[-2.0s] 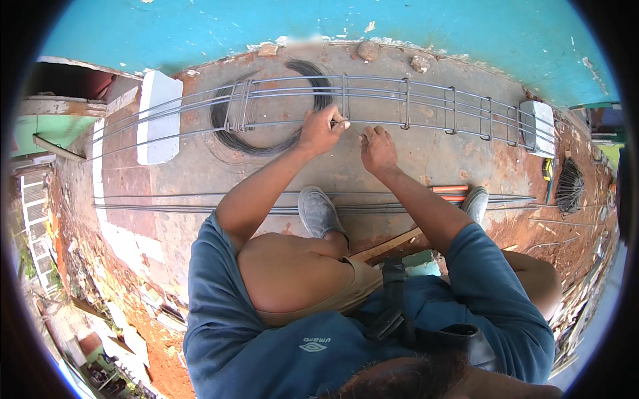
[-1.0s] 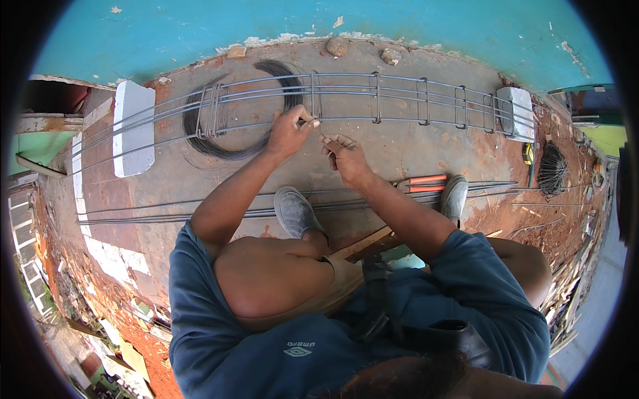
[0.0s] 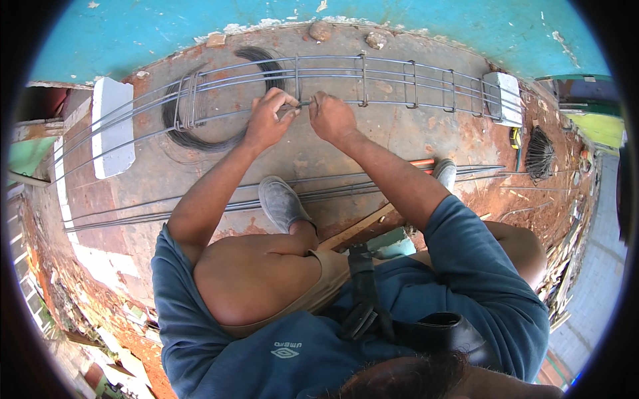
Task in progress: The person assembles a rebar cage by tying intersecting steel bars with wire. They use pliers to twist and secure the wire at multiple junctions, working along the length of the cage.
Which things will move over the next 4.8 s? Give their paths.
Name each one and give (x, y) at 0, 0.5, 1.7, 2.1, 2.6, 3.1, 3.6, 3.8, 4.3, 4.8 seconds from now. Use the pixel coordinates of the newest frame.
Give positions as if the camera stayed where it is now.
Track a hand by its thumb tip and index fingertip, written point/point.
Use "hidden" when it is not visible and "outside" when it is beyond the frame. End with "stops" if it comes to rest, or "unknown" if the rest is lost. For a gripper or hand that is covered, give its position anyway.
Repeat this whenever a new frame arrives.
orange-handled pliers: (420, 164) hidden (398, 175) (347, 141) (492, 70) (330, 148) (326, 140) (326, 138) (328, 132) (319, 141)
left hand: (295, 113)/(295, 106) (292, 111)/(294, 104) (309, 86)/(308, 98) (308, 87)/(298, 88) (309, 84)/(303, 89) stops
right hand: (311, 104)/(318, 105) (307, 126)/(304, 143) (403, 178)/(404, 172) (358, 155)/(355, 146) (509, 106)/(486, 5) (329, 150)/(327, 145) (324, 146)/(329, 140) (326, 143)/(329, 135) (328, 138)/(331, 131) (309, 141)/(318, 146)

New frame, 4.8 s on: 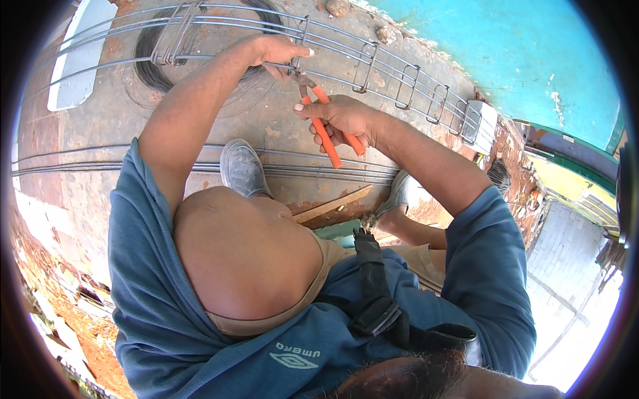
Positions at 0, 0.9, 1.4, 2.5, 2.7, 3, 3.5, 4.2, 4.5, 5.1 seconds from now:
orange-handled pliers: (323, 113) (317, 119) (308, 121) (323, 127) (313, 131) (303, 127) (309, 124) (319, 122) (320, 119) (304, 120)
right hand: (301, 111)/(306, 118) (319, 115)/(299, 133) (306, 127)/(297, 122) (320, 133)/(317, 133) (313, 141)/(317, 136) (298, 142)/(310, 137) (307, 135)/(300, 118) (322, 130)/(308, 116) (322, 125)/(307, 116) (299, 136)/(303, 125)

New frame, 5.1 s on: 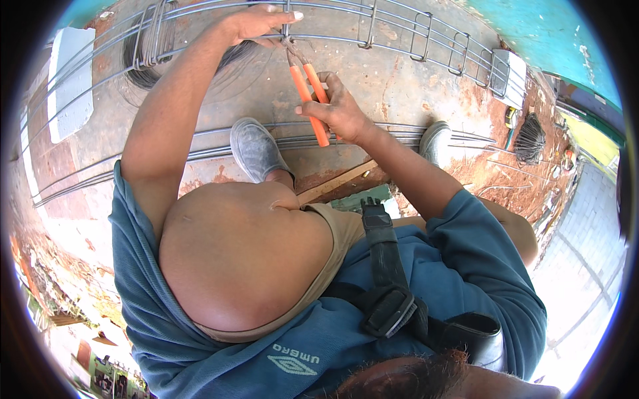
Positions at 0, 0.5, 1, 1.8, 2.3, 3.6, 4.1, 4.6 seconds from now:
orange-handled pliers: (308, 88) (309, 91) (313, 76) (374, 87) (377, 94) stops
left hand: (300, 18)/(288, 21) (304, 19)/(292, 23) (304, 19)/(291, 22) (282, 31)/(268, 18) (241, 93)/(235, 87) unknown
right hand: (303, 105)/(309, 92) (307, 85)/(298, 109) (306, 92)/(319, 96) (364, 99)/(379, 90) (308, 117)/(309, 111) (586, 87)/(572, 70) (542, 70)/(538, 56) (566, 88)/(557, 74)

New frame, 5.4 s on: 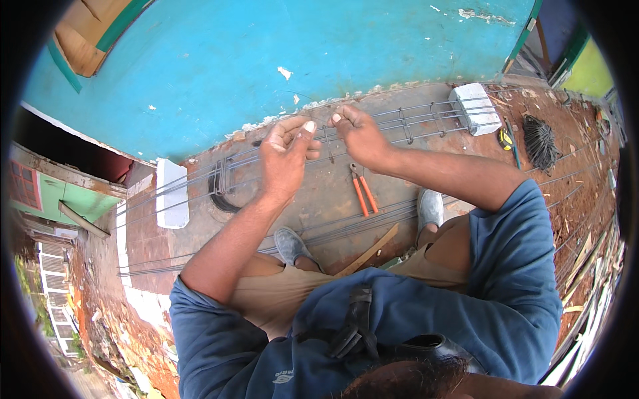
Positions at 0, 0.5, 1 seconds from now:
left hand: (314, 129)/(312, 128) (271, 112)/(280, 103) (271, 110)/(283, 100)
right hand: (334, 117)/(330, 125) (331, 130)/(325, 137) (335, 130)/(328, 141)

